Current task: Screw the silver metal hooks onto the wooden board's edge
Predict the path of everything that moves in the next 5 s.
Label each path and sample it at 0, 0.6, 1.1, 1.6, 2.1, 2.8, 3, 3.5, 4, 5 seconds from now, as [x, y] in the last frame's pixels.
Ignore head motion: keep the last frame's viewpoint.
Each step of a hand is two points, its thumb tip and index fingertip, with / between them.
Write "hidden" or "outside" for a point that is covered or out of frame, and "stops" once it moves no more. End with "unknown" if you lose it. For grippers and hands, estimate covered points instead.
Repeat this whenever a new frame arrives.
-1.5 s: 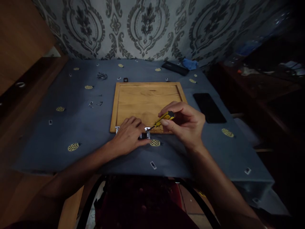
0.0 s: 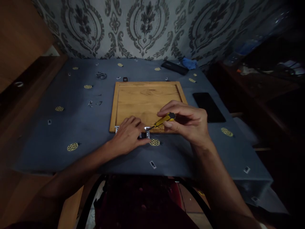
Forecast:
yellow and black screwdriver: [162, 121] [164, 118] [162, 119] [161, 119] [163, 118] [161, 118] [162, 119] [171, 116] [162, 119] [169, 117]
right hand: [158, 123]/[159, 119] [161, 115]/[168, 116] [155, 119]/[161, 115] [154, 121]/[166, 119] [158, 117]/[169, 115] [156, 120]/[157, 114] [156, 123]/[163, 118] [163, 113]/[177, 117] [152, 118]/[168, 118] [166, 113]/[174, 117]

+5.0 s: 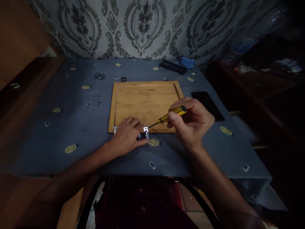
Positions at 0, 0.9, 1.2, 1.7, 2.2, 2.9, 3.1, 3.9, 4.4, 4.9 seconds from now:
yellow and black screwdriver: [168, 116] [161, 120] [159, 119] [159, 122] [167, 119] [160, 120] [158, 120] [162, 119] [158, 120] [159, 122]
right hand: [165, 113]/[173, 117] [152, 120]/[162, 121] [156, 119]/[154, 114] [149, 125]/[162, 123] [160, 117]/[176, 118] [150, 121]/[162, 118] [155, 122]/[153, 116] [157, 117]/[170, 119] [149, 122]/[162, 119] [150, 126]/[155, 122]

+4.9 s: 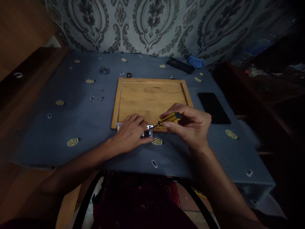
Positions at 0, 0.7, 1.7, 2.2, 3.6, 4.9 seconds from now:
yellow and black screwdriver: [166, 120] [172, 117] [167, 119] [173, 117] [166, 120] [167, 118]
right hand: [156, 124]/[162, 121] [166, 114]/[170, 118] [158, 120]/[167, 120] [172, 113]/[175, 117] [159, 123]/[161, 119] [157, 119]/[166, 119]

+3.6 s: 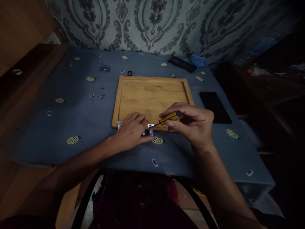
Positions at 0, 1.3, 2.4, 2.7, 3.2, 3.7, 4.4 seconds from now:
yellow and black screwdriver: [167, 118] [169, 117] [168, 126] [168, 123] [170, 120] [169, 120] [168, 117]
right hand: [160, 122]/[162, 118] [158, 117]/[167, 118] [156, 126]/[163, 122] [157, 123]/[164, 121] [157, 120]/[168, 121] stops

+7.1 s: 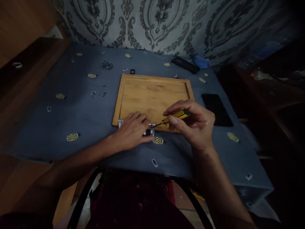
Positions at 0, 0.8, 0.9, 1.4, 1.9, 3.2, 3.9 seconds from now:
yellow and black screwdriver: [172, 118] [186, 117] [188, 115] [173, 117] [171, 118] [173, 116] [170, 119]
right hand: [165, 117]/[166, 114] [184, 111]/[182, 110] [187, 109]/[184, 110] [169, 113]/[169, 114] [166, 117]/[166, 112] [170, 114]/[175, 114] [168, 121]/[166, 111]

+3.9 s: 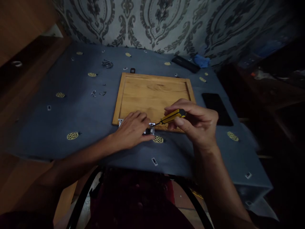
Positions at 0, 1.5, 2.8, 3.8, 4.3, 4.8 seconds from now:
yellow and black screwdriver: [170, 118] [175, 116] [171, 118] [176, 118] [174, 119] [172, 117]
right hand: [168, 120]/[166, 109] [175, 111]/[174, 110] [165, 116]/[165, 116] [172, 114]/[174, 114] [169, 116]/[170, 115] [167, 116]/[166, 116]

